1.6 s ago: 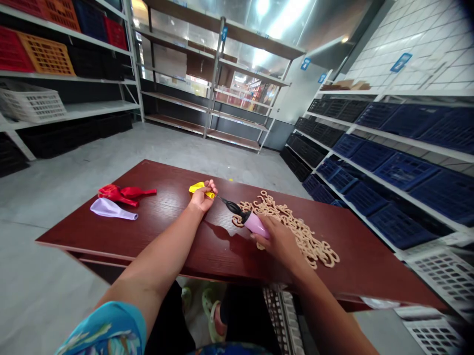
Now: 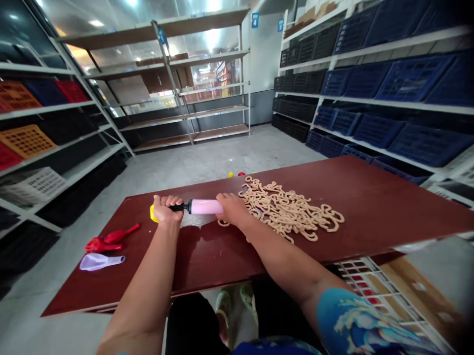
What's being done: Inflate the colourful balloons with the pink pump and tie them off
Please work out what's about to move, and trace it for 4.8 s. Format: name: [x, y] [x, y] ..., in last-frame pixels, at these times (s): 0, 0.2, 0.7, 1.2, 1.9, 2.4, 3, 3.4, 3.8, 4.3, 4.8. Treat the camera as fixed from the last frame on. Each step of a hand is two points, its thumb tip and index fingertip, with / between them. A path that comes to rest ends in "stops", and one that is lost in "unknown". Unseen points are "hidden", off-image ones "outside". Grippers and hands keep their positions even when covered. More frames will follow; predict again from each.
yellow balloon: [153, 213] [128, 203] [108, 186] [87, 170] [130, 180] [62, 156] [54, 150] [65, 151] [105, 166] [62, 146] [68, 159]
pink balloon pump: [202, 206] [204, 201] [205, 198] stops
left hand: [157, 194]/[163, 206] [136, 181]/[140, 193] [137, 171]/[141, 184] [129, 160]/[130, 175] [162, 170]/[165, 184] [116, 145]/[117, 164] [125, 147]/[126, 167] [129, 145]/[133, 166] [153, 158]/[158, 177] [126, 140]/[131, 162] [136, 152]/[140, 172]

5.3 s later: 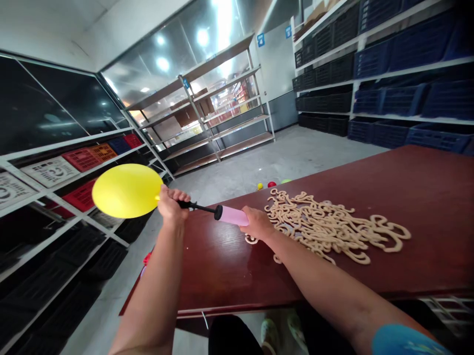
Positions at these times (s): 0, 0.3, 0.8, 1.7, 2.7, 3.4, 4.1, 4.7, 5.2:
yellow balloon: [128, 191] [158, 194] [80, 196] [66, 201] [77, 193] [27, 198] [119, 197] [114, 196] [38, 206]
left hand: [167, 183]/[170, 199] [189, 190]/[194, 205] [145, 179]/[149, 198] [140, 184]/[143, 203] [151, 183]/[155, 204] [127, 190]/[132, 213] [174, 194]/[178, 211] [173, 186]/[177, 205] [142, 187]/[145, 208]

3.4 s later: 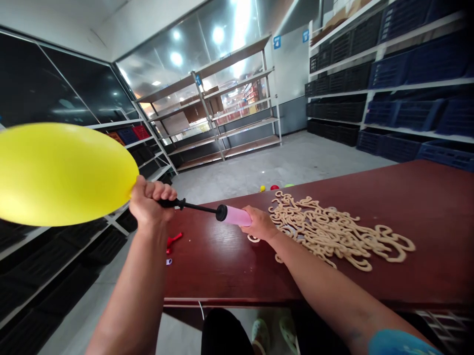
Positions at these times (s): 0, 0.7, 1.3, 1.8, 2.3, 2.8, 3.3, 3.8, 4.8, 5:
yellow balloon: [63, 174] [137, 182] [133, 181] [71, 182] [161, 167] [74, 188] [166, 173] [66, 159] [88, 181] [154, 185]
pink balloon pump: [236, 215] [233, 217] [236, 215] [236, 215] [238, 212] [236, 213] [242, 210] [244, 205] [244, 209] [241, 211]
left hand: [147, 176]/[149, 198] [187, 185]/[189, 202] [187, 178]/[188, 196] [159, 175]/[160, 195] [202, 174]/[203, 190] [159, 173]/[161, 192] [205, 178]/[208, 193] [164, 159]/[168, 177] [167, 171]/[171, 187] [193, 182]/[198, 196]
right hand: [243, 225]/[243, 213] [242, 227]/[244, 215] [244, 226]/[246, 215] [243, 226]/[243, 213] [244, 225]/[247, 213] [244, 223]/[244, 213] [249, 220]/[250, 211] [252, 215]/[252, 204] [251, 218]/[251, 208] [251, 220]/[252, 210]

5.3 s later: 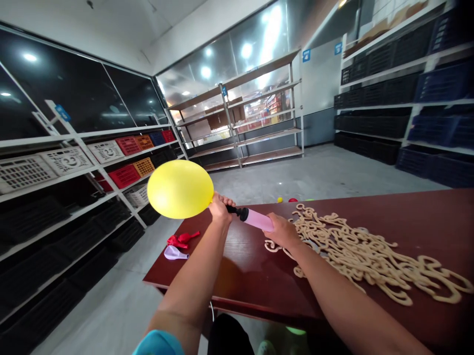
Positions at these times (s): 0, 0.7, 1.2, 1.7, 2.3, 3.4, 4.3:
yellow balloon: [180, 189] [193, 189] [130, 175] [190, 186] [128, 172] [138, 173] [128, 167]
left hand: [217, 190]/[219, 201] [226, 186]/[227, 199] [192, 174]/[192, 188] [225, 185]/[227, 197] [192, 171]/[192, 185] [196, 172]/[197, 186] [189, 171]/[190, 183]

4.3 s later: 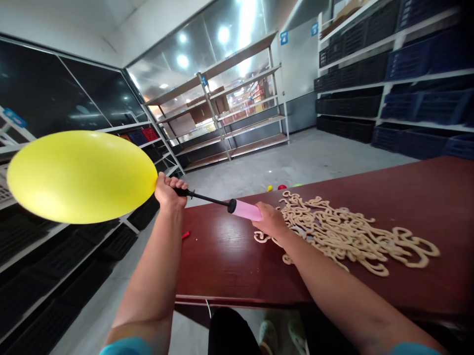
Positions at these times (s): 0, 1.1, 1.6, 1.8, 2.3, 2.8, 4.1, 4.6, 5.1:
yellow balloon: [83, 177] [178, 225] [201, 201] [216, 197] [255, 179] [223, 181] [238, 194] [238, 195] [233, 194]
pink balloon pump: [245, 210] [291, 222] [313, 226] stops
small beige hook clip: hidden hidden hidden hidden hidden hidden [238, 227] [243, 223] [208, 217]
left hand: [163, 172]/[166, 185] [216, 215]/[221, 222] [231, 218]/[228, 225] [238, 223]/[233, 223] [245, 226]/[242, 223] [228, 214]/[229, 220] [235, 214]/[239, 220] [239, 218]/[242, 223] [234, 217]/[232, 221]
right hand: [256, 218]/[256, 209] [261, 225]/[260, 219] [245, 227]/[246, 210] [231, 235]/[229, 220] [241, 215]/[240, 218] [242, 217]/[243, 214] [240, 223]/[237, 224] [241, 223]/[246, 220] [210, 214]/[209, 211]

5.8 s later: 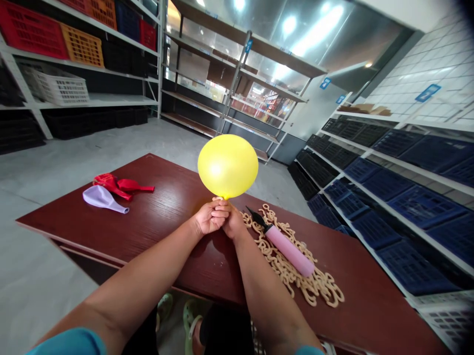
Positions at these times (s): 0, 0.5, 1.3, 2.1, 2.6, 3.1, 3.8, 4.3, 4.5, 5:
yellow balloon: [227, 167] [252, 174] [225, 172] [229, 175] [221, 172] [234, 177] [218, 177] [215, 178] [216, 177] [227, 173]
small beige hook clip: [214, 193] [219, 197] [223, 203] [225, 204] [223, 203] [224, 204] [232, 209] [231, 210] hidden hidden
left hand: [225, 201]/[221, 203] [221, 197]/[217, 202] [218, 199]/[219, 206] [228, 200]/[226, 210] [226, 199]/[222, 208] [222, 201]/[221, 211] [233, 208]/[226, 215] [233, 220]/[224, 219] [233, 208]/[225, 214] [224, 200]/[221, 205]
right hand: [224, 202]/[216, 201] [223, 204]/[222, 205] [225, 205]/[222, 205] [226, 202]/[229, 206] [225, 204]/[225, 206] [224, 203]/[223, 203] [236, 200]/[236, 203] [237, 201]/[235, 204] [238, 201]/[236, 202] [229, 200]/[227, 207]

